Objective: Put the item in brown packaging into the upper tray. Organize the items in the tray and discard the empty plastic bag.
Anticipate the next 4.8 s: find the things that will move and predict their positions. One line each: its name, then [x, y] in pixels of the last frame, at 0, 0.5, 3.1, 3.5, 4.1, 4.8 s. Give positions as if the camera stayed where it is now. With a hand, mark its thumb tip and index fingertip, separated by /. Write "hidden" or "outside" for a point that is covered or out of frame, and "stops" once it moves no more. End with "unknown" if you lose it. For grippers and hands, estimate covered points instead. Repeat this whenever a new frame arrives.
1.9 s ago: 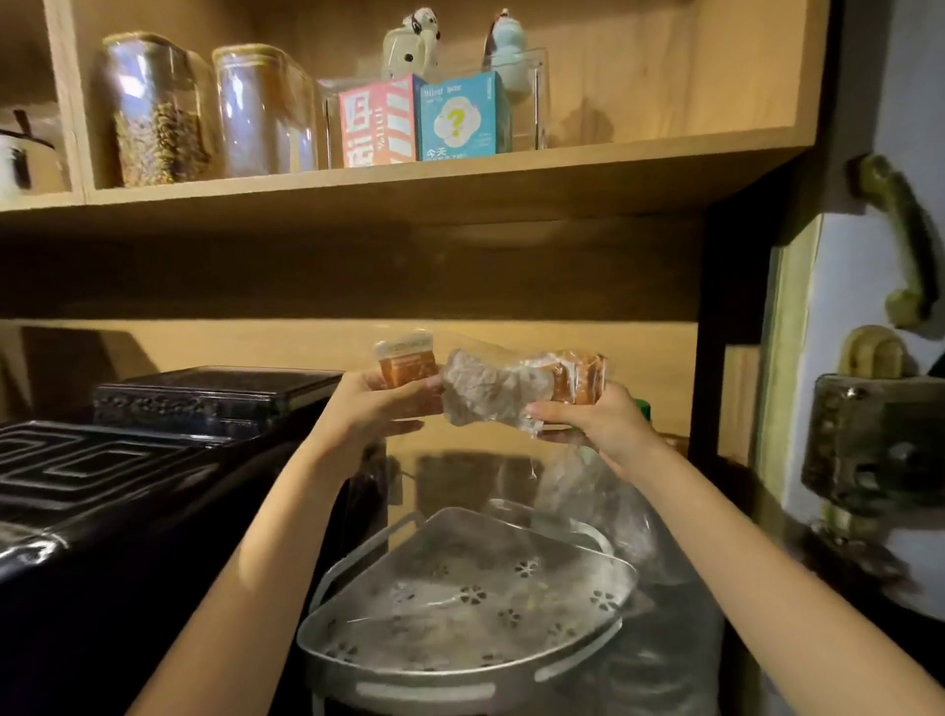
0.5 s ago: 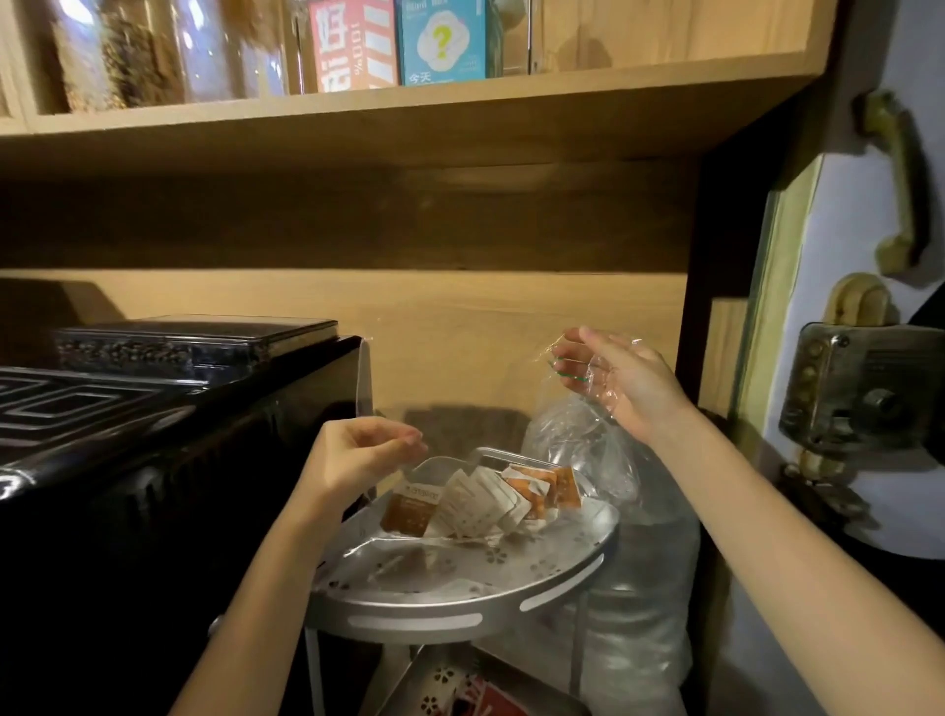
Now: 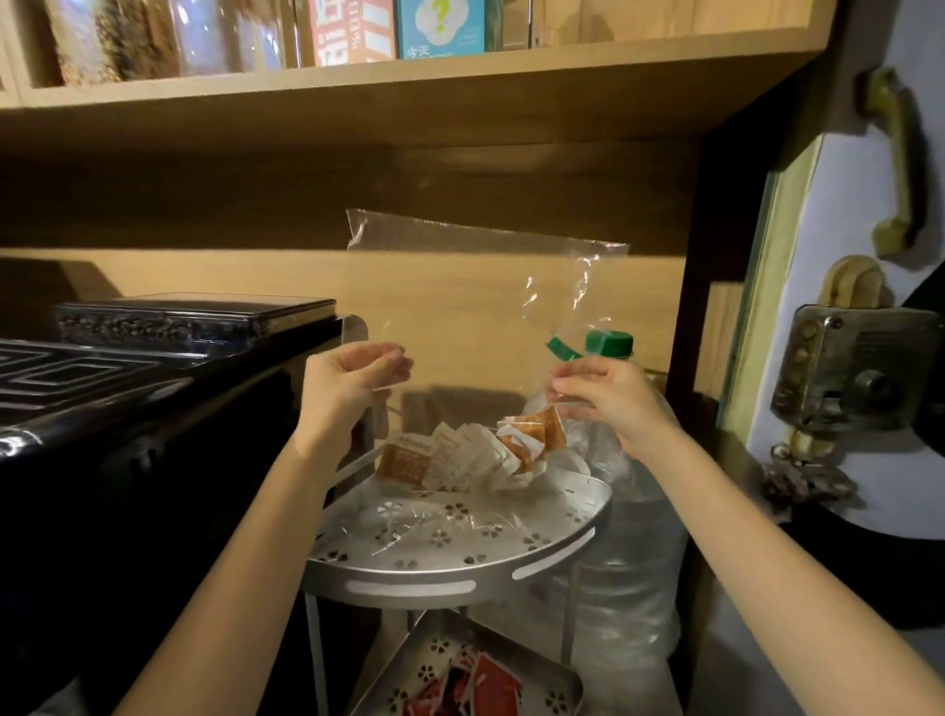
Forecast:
clear plastic bag: [480, 354] [476, 331] outside outside outside outside
bunch of brown and white packets: [472, 450] [463, 485] [460, 528] stops
left hand: [402, 351]/[407, 351] [404, 394]/[360, 358] unknown
right hand: [554, 389]/[551, 378] [549, 360]/[546, 348] outside/[683, 637] outside outside outside

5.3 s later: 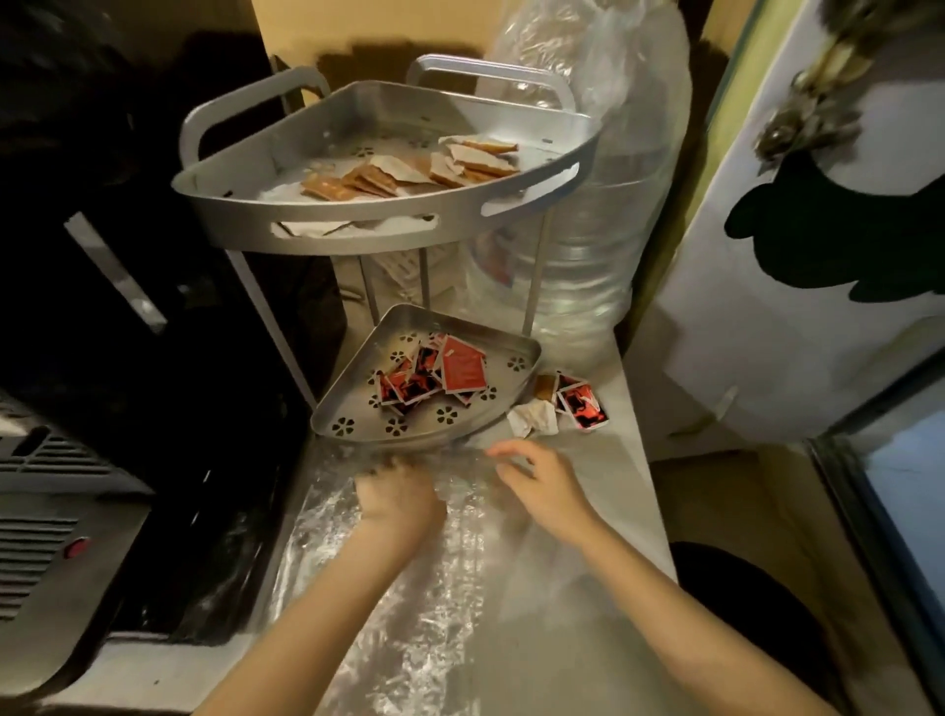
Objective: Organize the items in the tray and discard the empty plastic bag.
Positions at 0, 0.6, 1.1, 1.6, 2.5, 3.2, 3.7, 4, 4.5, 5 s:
few red and black packets: [580, 403] [586, 403] [597, 393] [597, 344] [424, 402] stops
few brown and white packets: [534, 412] [534, 412] [534, 412] [534, 412] [534, 412] [546, 387] [560, 396] [580, 376] [605, 148] [398, 129]
left hand: [431, 489]/[411, 464] [570, 392]/[582, 359] [571, 401]/[588, 365] [584, 346]/[590, 330] [403, 392]/[399, 366] [547, 425]/[561, 394] [551, 424]/[560, 413] [577, 394]/[584, 390] [606, 164]/[614, 137] [361, 76]/[369, 73]
right hand: [500, 467]/[483, 451] [579, 409]/[597, 381] [582, 406]/[592, 387] [586, 359]/[586, 333] [439, 390]/[440, 384] [561, 378]/[558, 362] [564, 392]/[561, 379] [578, 374]/[572, 370] [587, 127]/[581, 115] [396, 102]/[403, 85]

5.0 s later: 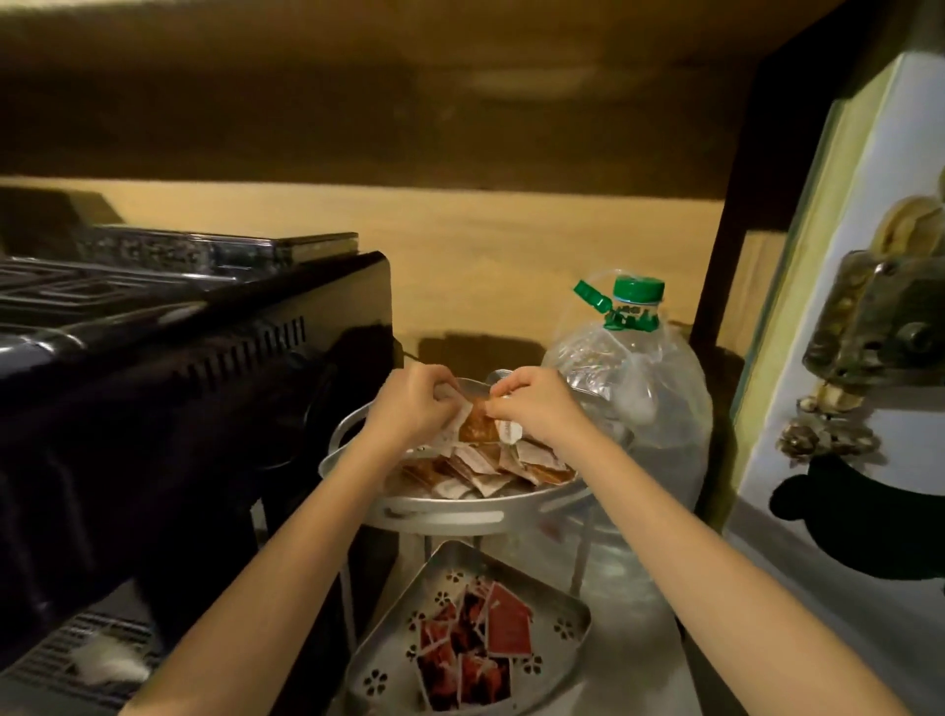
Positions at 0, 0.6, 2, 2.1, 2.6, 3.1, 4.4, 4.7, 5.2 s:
few brown and white packets: [475, 421] [469, 437] [475, 441] [475, 441] [475, 441] [475, 441] hidden hidden hidden
left hand: [457, 395]/[462, 390] [467, 403]/[474, 395] outside outside outside outside unknown
right hand: [478, 410]/[485, 399] [465, 408]/[462, 366] outside outside outside outside outside outside outside

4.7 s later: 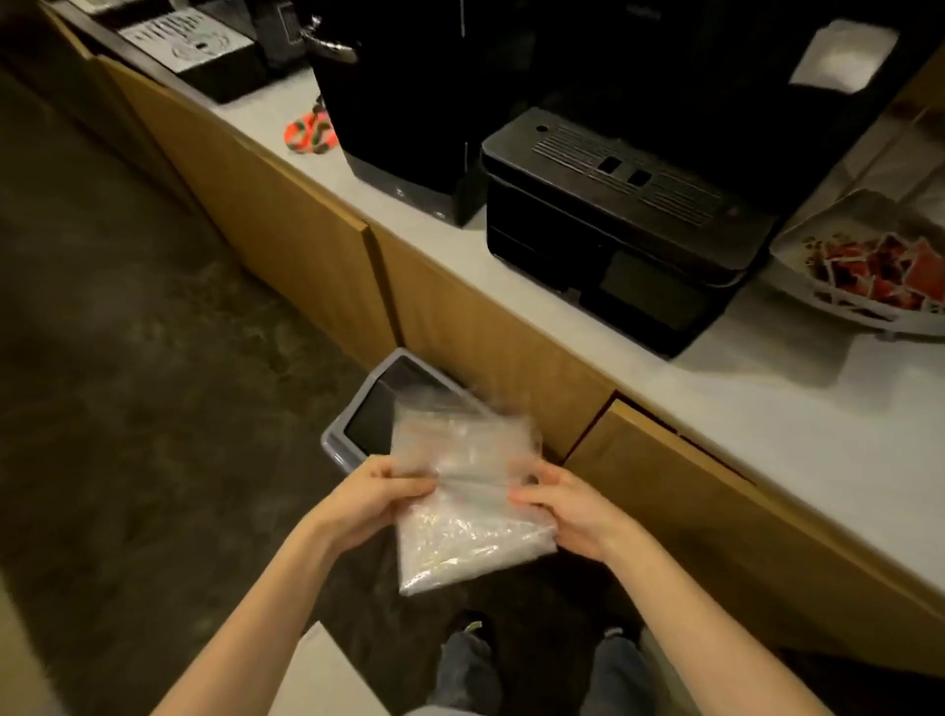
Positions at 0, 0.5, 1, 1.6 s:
clear plastic bag: [470, 499] [413, 478] [417, 468] hidden
crinkled clear plastic bag: [470, 505] [415, 480] [417, 470] hidden
black trash bin swing lid: [391, 406] [391, 406] [439, 423] [444, 414]
left hand: [440, 496]/[450, 479] [369, 489]/[402, 461] [406, 459]/[418, 443] [425, 460]/[425, 454]
right hand: [508, 496]/[488, 466] [438, 468]/[423, 461] [425, 495]/[425, 479] [443, 462]/[443, 446]

